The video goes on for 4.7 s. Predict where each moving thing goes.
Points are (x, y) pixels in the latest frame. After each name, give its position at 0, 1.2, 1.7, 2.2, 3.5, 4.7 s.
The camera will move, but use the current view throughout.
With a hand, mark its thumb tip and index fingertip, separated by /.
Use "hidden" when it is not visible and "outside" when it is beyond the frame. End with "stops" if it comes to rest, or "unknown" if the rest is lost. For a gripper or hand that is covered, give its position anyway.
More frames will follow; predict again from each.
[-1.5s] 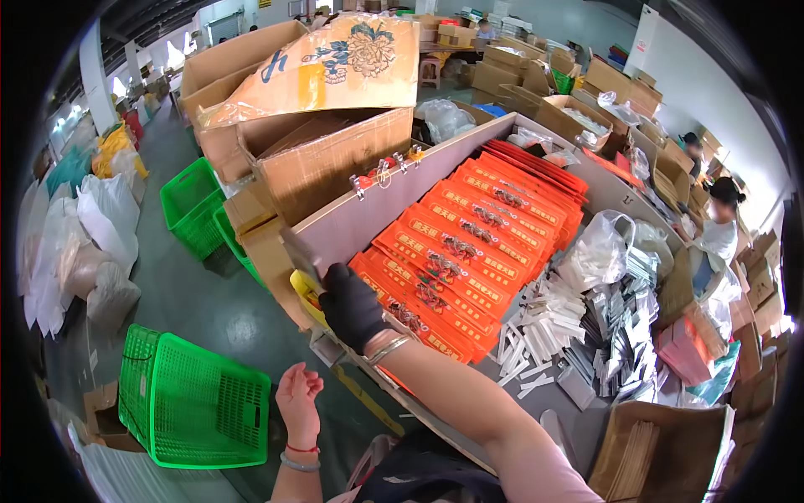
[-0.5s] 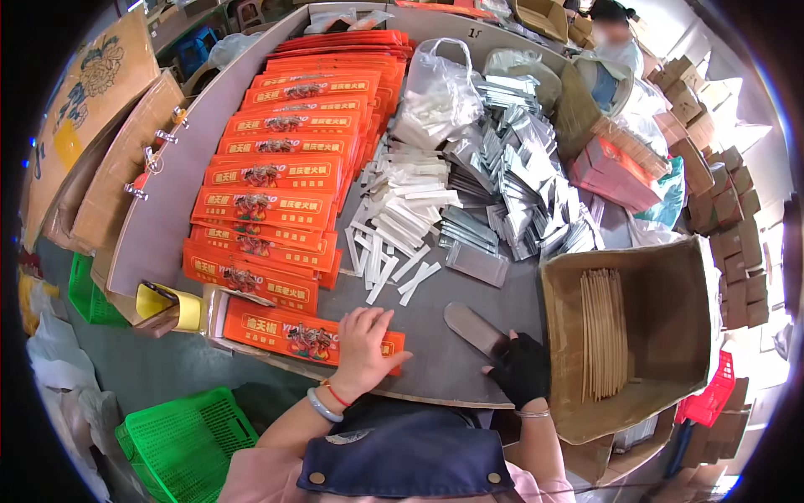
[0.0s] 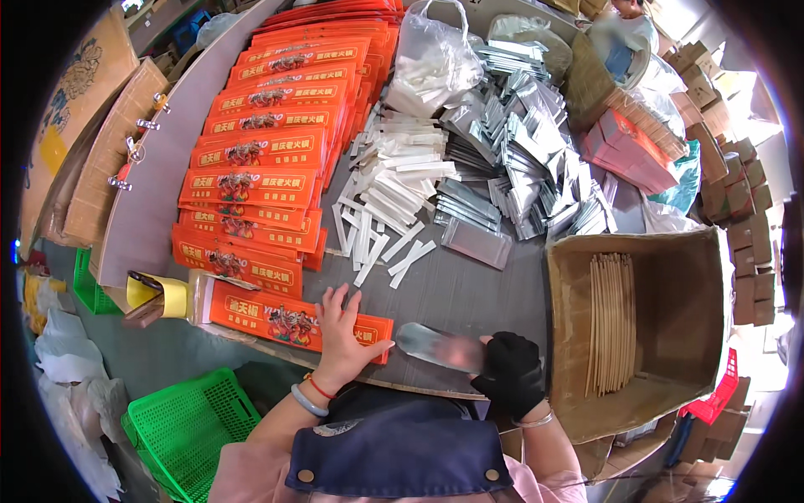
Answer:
flat metal guide blade: (442, 348) (406, 350) (426, 348) (426, 348) (426, 348) (458, 341)
red printed chopstick sleeve: (299, 323) (297, 322) (299, 320) (299, 320) (300, 322) (254, 177)
pair of wooden chopsticks: hidden hidden hidden (588, 328) (451, 354) hidden
silver foil packet: hidden hidden hidden (447, 300) (430, 343) hidden
small stack of silver packets: (469, 204) (469, 204) (464, 221) (462, 233) stops
white wrapped toothpick: hidden hidden hidden (440, 294) (423, 340) hidden
left hand: (389, 344)/(358, 295) (386, 343)/(359, 293) (395, 267)/(391, 263) (421, 296)/(421, 289) (383, 359)/(391, 316) (331, 256)/(331, 227)
right hand: (474, 376)/(484, 341) (417, 377)/(424, 340) (445, 287)/(460, 254) (580, 352)/(586, 355) (493, 369)/(493, 360) (466, 368)/(488, 335)

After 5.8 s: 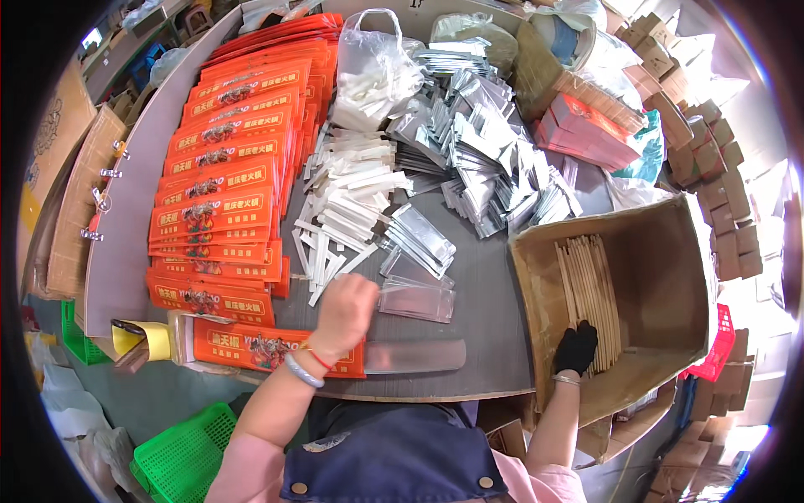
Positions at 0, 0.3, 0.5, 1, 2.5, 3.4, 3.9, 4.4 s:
red printed chopstick sleeve: (276, 348) (276, 348) (276, 348) (278, 350) (208, 216) stops
pair of wooden chopsticks: (568, 289) (556, 289) (555, 291) (440, 357) hidden hidden hidden hidden
pair of wooden chopsticks: hidden hidden hidden hidden hidden hidden (542, 306) (580, 303)
silver foil packet: hidden (415, 300) (421, 310) (406, 356) hidden hidden hidden hidden
white wrapped toothpick: hidden (409, 289) (417, 317) (402, 347) hidden hidden hidden hidden
left hand: (369, 295)/(366, 290) (394, 310)/(398, 293) (403, 330)/(398, 319) (361, 380)/(362, 342) (367, 356)/(329, 308) (337, 285)/(339, 274) (333, 280)/(335, 271) (366, 294)/(369, 285)
right hand: (572, 325)/(579, 326) (561, 330)/(568, 330) (562, 332)/(569, 332) (478, 365)/(473, 355) (414, 381)/(425, 344) (560, 335)/(569, 331) (552, 346)/(559, 345) (574, 336)/(573, 337)

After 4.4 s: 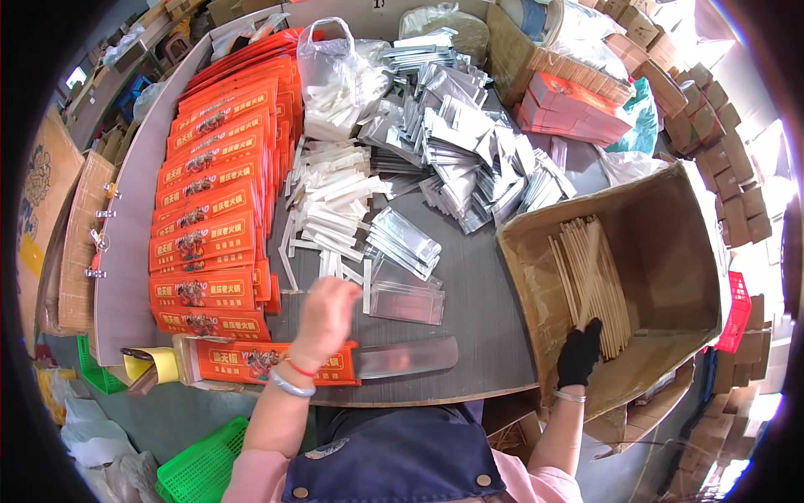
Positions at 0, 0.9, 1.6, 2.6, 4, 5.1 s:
flat metal guide blade: (400, 358) (400, 358) (409, 343) (403, 362) (403, 362) (421, 354)
red printed chopstick sleeve: (273, 363) (282, 364) (235, 337) (182, 261) (182, 261) hidden
red printed chopstick sleeve: hidden hidden hidden (277, 364) (289, 363) (196, 248)
pair of wooden chopsticks: (584, 289) (406, 358) hidden hidden hidden hidden
white wrapped toothpick: hidden hidden hidden (338, 290) (398, 350) hidden
left hand: (356, 302)/(357, 293) (374, 382)/(367, 342) (342, 351)/(345, 344) (328, 308)/(320, 297) (381, 385)/(378, 342) (364, 364)/(323, 321)
right hand: (580, 324)/(580, 325) (447, 364)/(443, 350) (430, 366)/(439, 328) (529, 317)/(545, 302) (432, 366)/(425, 350) (437, 375)/(445, 337)

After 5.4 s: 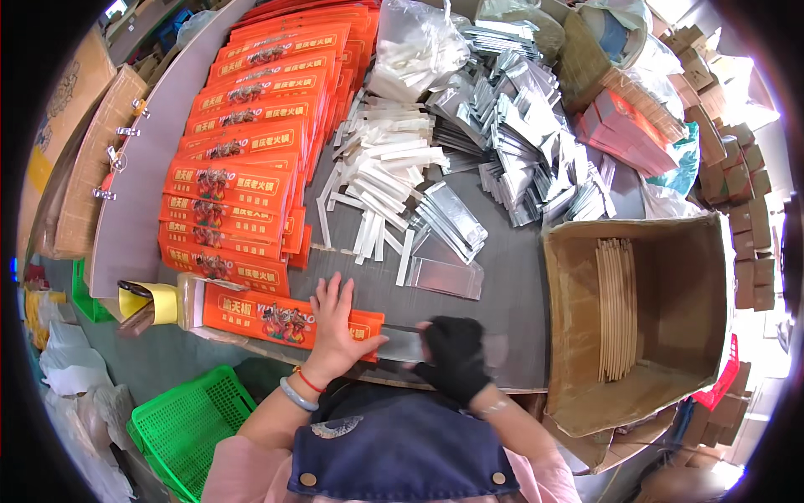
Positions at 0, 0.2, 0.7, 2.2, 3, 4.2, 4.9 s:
flat metal guide blade: (404, 345) (407, 339) (427, 340) (431, 330) (455, 312) (424, 339) (424, 339)
red printed chopstick sleeve: (291, 321) (290, 322) (292, 319) (308, 323) (220, 184) (229, 170) (229, 170)
small stack of silver packets: (450, 223) (450, 223) (450, 223) (450, 223) (450, 223) (437, 247) (449, 259)
white wrapped toothpick: hidden hidden hidden hidden hidden (374, 244) (443, 259)
left hand: (380, 338)/(351, 286) (392, 319)/(373, 275) (404, 275)/(405, 268) (395, 348)/(418, 324) (314, 240)/(313, 229) (366, 254)/(361, 250) (429, 261)/(434, 241)
right hand: (407, 367)/(420, 328) (434, 337)/(449, 302) (590, 332)/(596, 331) (428, 348)/(449, 317) (474, 344)/(500, 310) (450, 298)/(445, 261) (577, 330)/(587, 328)

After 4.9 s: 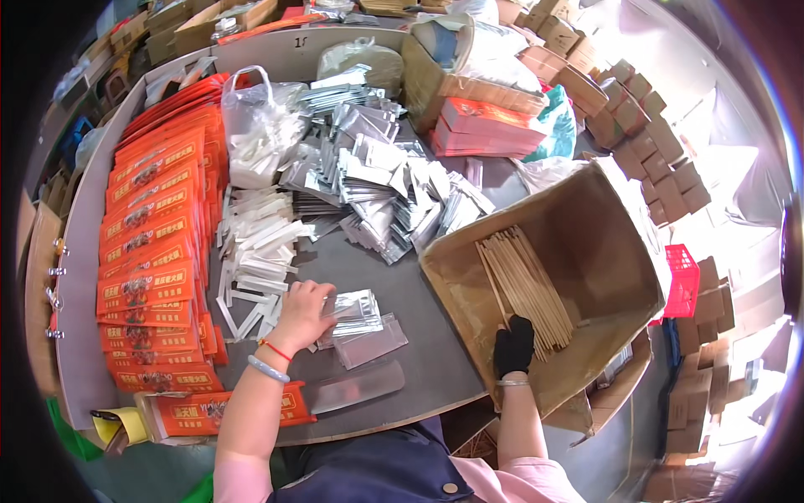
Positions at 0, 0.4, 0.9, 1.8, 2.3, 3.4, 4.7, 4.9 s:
flat metal guide blade: (353, 389) (353, 389) (353, 389) (343, 389) (349, 388) (326, 397) stops
red printed chopstick sleeve: (230, 410) (230, 410) (230, 411) (215, 409) (137, 329) stops
red printed chopstick sleeve: hidden hidden hidden hidden (233, 410) (230, 412) (245, 412) (251, 409)
pair of wooden chopsticks: (495, 287) (485, 290) (379, 377) hidden hidden hidden hidden hidden
pair of wooden chopsticks: hidden hidden hidden hidden hidden (497, 287) (369, 384) (369, 375)
silver foil packet: hidden (352, 342) (349, 389) hidden hidden hidden hidden hidden
white wrapped toothpick: (342, 313) (344, 345) (344, 391) hidden hidden hidden hidden hidden
left hand: (330, 320)/(328, 300) (335, 358)/(327, 345) (316, 421)/(302, 385) (307, 408)/(309, 395) (318, 400)/(270, 363) (317, 323)/(314, 313) (335, 419)/(319, 379) (335, 411)/(324, 373)
right hand: (501, 325)/(510, 319) (503, 331)/(509, 332) (436, 379)/(427, 364) (370, 399)/(371, 361) (381, 402)/(385, 364) (510, 320)/(517, 319) (380, 390)/(371, 377) (393, 373)/(395, 359)

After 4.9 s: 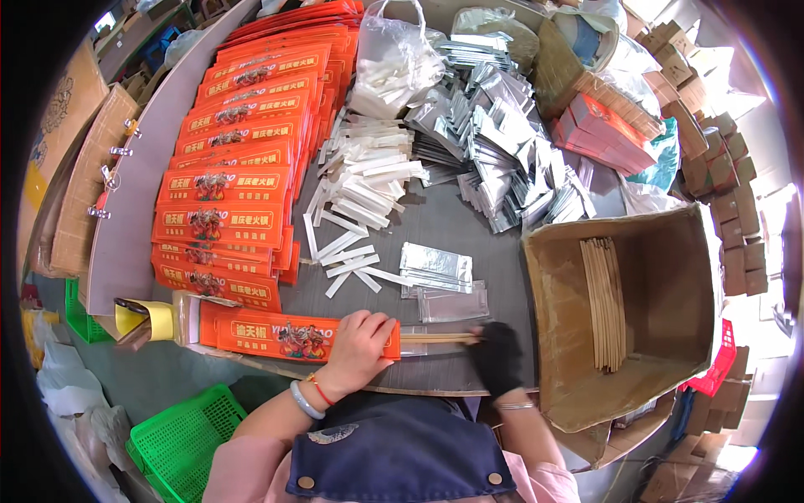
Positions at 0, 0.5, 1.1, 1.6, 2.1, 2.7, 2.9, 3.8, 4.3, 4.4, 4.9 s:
flat metal guide blade: (430, 346) (432, 343) (435, 345) (417, 344) (417, 344) (417, 344) (417, 344) (417, 344) (417, 344) (417, 344) (410, 347)
red printed chopstick sleeve: (304, 337) (293, 332) (215, 204) stops
silver foil packet: hidden hidden hidden hidden hidden (440, 282) (417, 341) (402, 342) (406, 342) hidden hidden
white wrapped toothpick: (386, 277) (386, 277) (386, 277) (393, 277) (431, 274) (430, 283) (412, 349) (399, 344) hidden hidden hidden
left hand: (389, 363)/(395, 321) (387, 352)/(394, 344) (377, 345)/(344, 296) (378, 290)/(375, 270) (410, 273)/(410, 264) (420, 298)/(411, 282) (400, 350)/(403, 335) (361, 361)/(361, 327) (388, 365)/(392, 324) (383, 363)/(390, 322) (370, 355)/(382, 347)
right hand: (457, 341)/(465, 329) (445, 361)/(462, 323) (451, 369)/(470, 335) (514, 312)/(543, 291) (558, 315)/(583, 311) (561, 337)/(571, 335) (560, 337)/(570, 335) (571, 328)/(577, 324) (434, 346)/(432, 335) (459, 340)/(463, 334) (424, 366)/(439, 329)

